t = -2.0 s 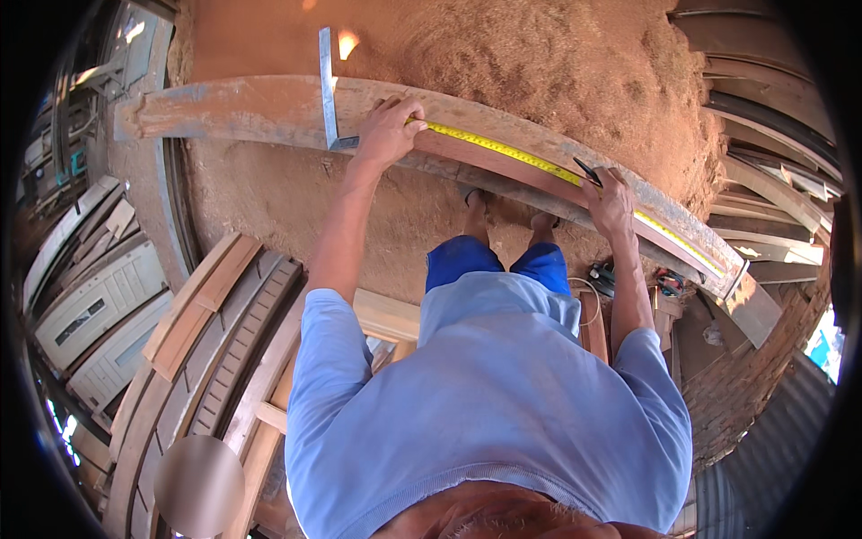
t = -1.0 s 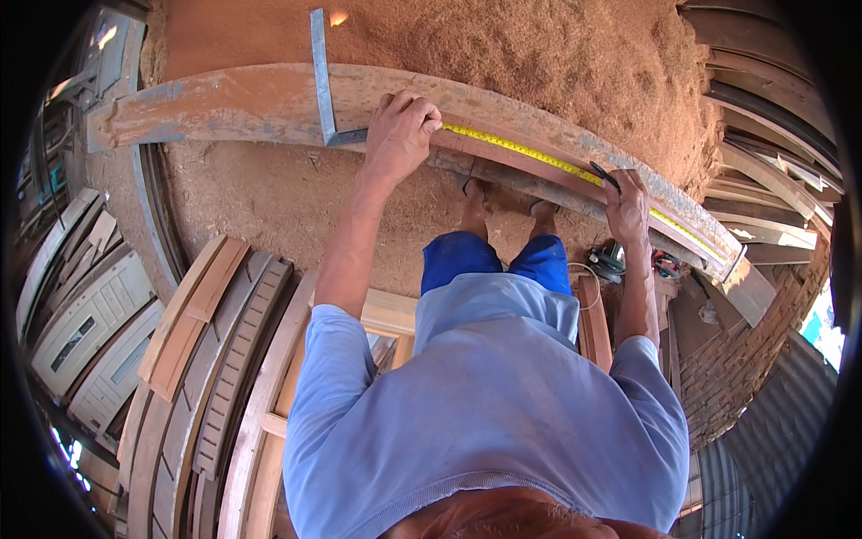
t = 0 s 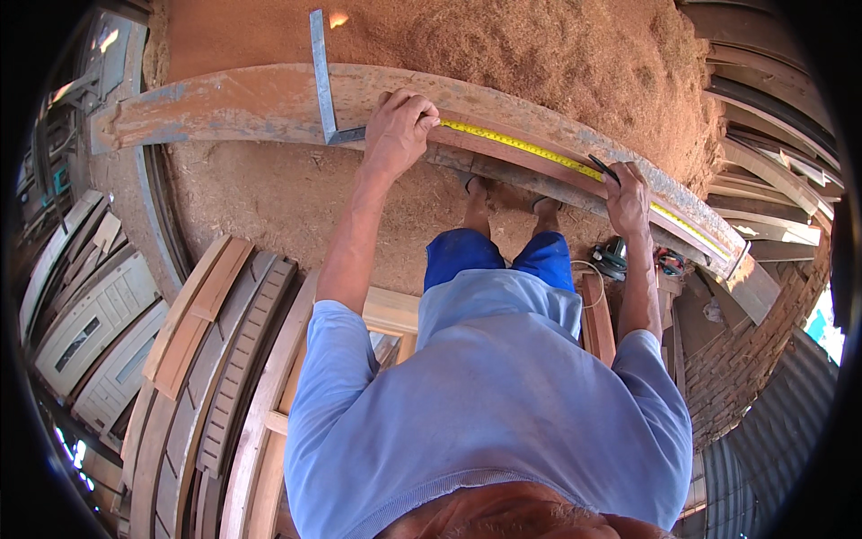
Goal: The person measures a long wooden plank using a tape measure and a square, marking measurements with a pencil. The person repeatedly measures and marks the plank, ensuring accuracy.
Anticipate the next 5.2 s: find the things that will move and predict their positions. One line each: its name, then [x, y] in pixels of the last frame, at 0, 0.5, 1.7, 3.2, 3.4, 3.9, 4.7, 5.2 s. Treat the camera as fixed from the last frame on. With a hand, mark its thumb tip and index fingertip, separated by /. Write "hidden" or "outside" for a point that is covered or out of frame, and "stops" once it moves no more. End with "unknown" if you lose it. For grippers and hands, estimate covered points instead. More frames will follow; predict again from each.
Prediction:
left hand: [435, 118]/[429, 116] [434, 118]/[428, 115] [434, 119]/[426, 113] [433, 120]/[426, 115] [433, 120]/[427, 114] [474, 117]/[471, 96] [557, 163]/[564, 144] [558, 150]/[557, 141]

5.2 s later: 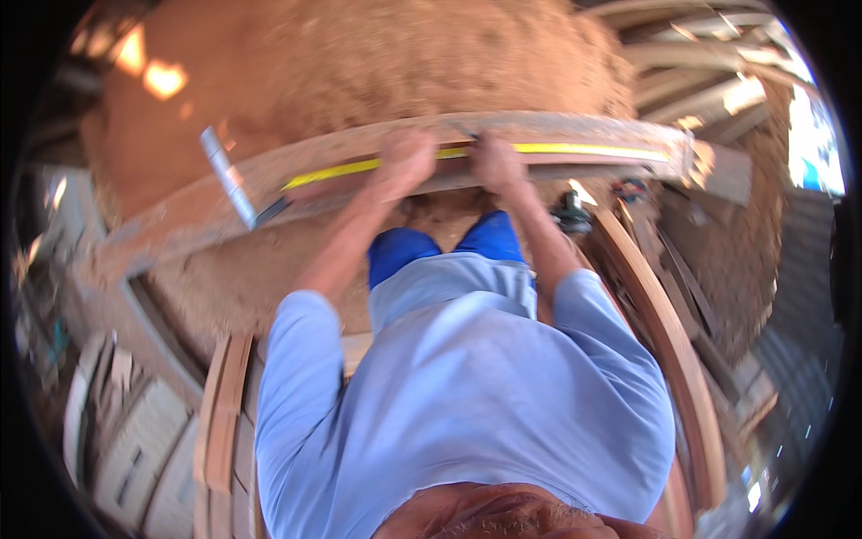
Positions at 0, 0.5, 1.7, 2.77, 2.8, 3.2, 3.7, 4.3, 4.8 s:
yellow tape measure: [455, 152] [506, 148] [536, 153] [559, 149] [559, 149] [558, 147] [572, 149] [587, 150] [593, 150]
black pencil: [473, 136] [567, 150] hidden hidden hidden hidden hidden [681, 158] [662, 180]
left hand: [426, 149]/[425, 142] [398, 153]/[398, 140] [378, 149]/[363, 148] [368, 160]/[366, 145] [367, 160]/[366, 144] [370, 150]/[355, 134] [624, 168]/[639, 152] stops
right hand: [472, 149]/[482, 147] [563, 145]/[559, 160] [650, 156]/[644, 149] [645, 155]/[650, 149] [645, 155]/[650, 149] [639, 153]/[646, 146] [640, 153]/[647, 145] [673, 152]/[678, 139] [652, 170]/[650, 160]

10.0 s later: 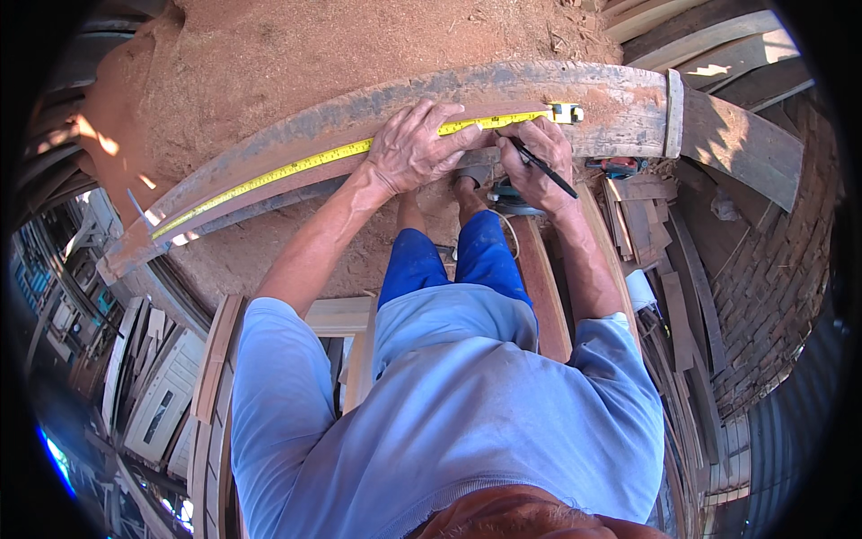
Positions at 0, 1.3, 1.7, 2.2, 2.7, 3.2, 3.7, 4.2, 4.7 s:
black pencil: [537, 163] [570, 164] [568, 163] [568, 161] [571, 160] [554, 146] [589, 106] [594, 140] hidden
right hand: [506, 144]/[506, 133] [533, 144]/[536, 135] [533, 141]/[535, 134] [533, 140]/[534, 134] [536, 139]/[538, 133] [536, 121]/[545, 106] [556, 91]/[559, 88] [561, 141]/[557, 138] [482, 222]/[493, 202]

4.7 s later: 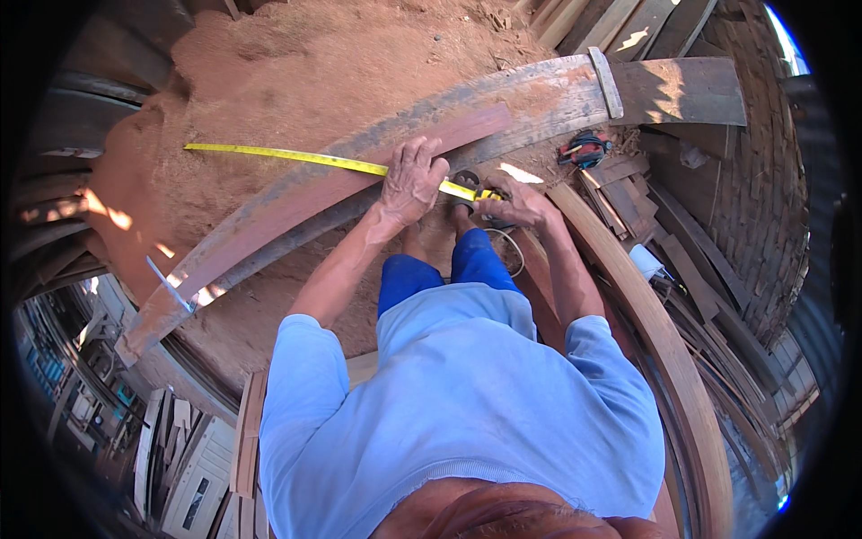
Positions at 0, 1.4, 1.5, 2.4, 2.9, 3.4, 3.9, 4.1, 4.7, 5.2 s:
yellow tape measure: [366, 167] [549, 99] [544, 100] [544, 105] stops
black pencil: hidden hidden hidden hidden hidden [461, 153] [492, 147] stops
metal try square with black handle: [172, 290] [172, 290] [172, 290] [178, 296] [157, 292] [404, 90] [474, 78] stops
left hand: [436, 176]/[437, 169] [351, 262]/[343, 259] [311, 270]/[317, 269] [209, 299]/[216, 301] [177, 281]/[173, 275] [419, 186]/[426, 159] [457, 175]/[476, 130] [454, 170]/[483, 135] [461, 165]/[486, 138] [461, 166]/[485, 138]
right hand: [479, 208]/[484, 194] [551, 95]/[558, 92] [554, 89]/[563, 83] [340, 153]/[348, 142] [297, 183]/[286, 176] [436, 167]/[433, 166] [474, 152]/[474, 156] stops

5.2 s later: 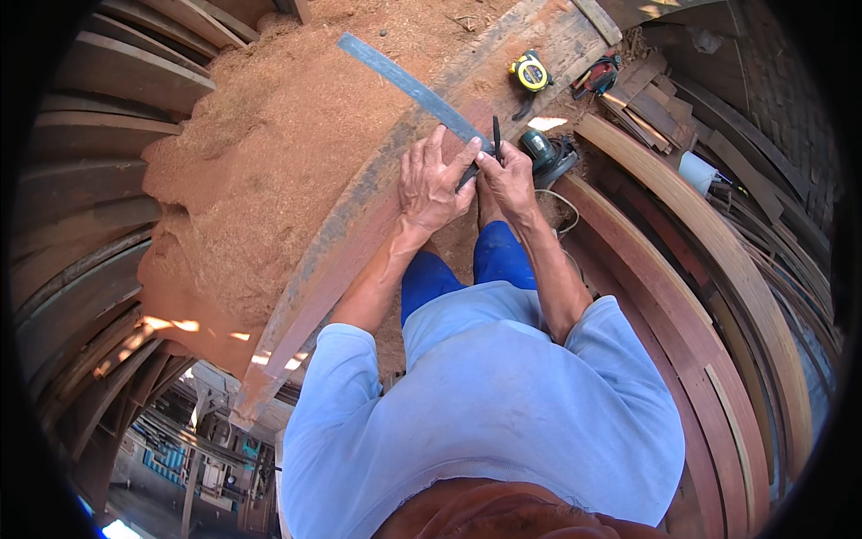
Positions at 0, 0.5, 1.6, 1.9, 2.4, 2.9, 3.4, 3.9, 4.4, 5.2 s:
black pencil: [497, 137] [495, 137] [518, 144] [498, 134] [508, 147] [474, 181] [490, 175] [483, 177] [482, 172] [487, 166]
metal try square with black handle: [423, 97] [423, 94] [417, 120] [428, 119] [427, 121] [387, 167] [373, 190] [371, 177] [361, 190] [363, 191]
left hand: [469, 179]/[480, 143] [468, 179]/[480, 142] [466, 178]/[479, 141] [468, 178]/[480, 141] [466, 179]/[478, 142] [445, 204]/[449, 165] [462, 214]/[451, 158] [451, 201]/[459, 162] [451, 199]/[454, 162] [454, 196]/[462, 162]
right hand: [475, 154]/[476, 153] [476, 154]/[477, 157] [509, 139]/[506, 133] [494, 133]/[489, 121] [499, 152]/[499, 152] [460, 172]/[456, 179] [468, 174]/[465, 176] [463, 172]/[458, 174] stops

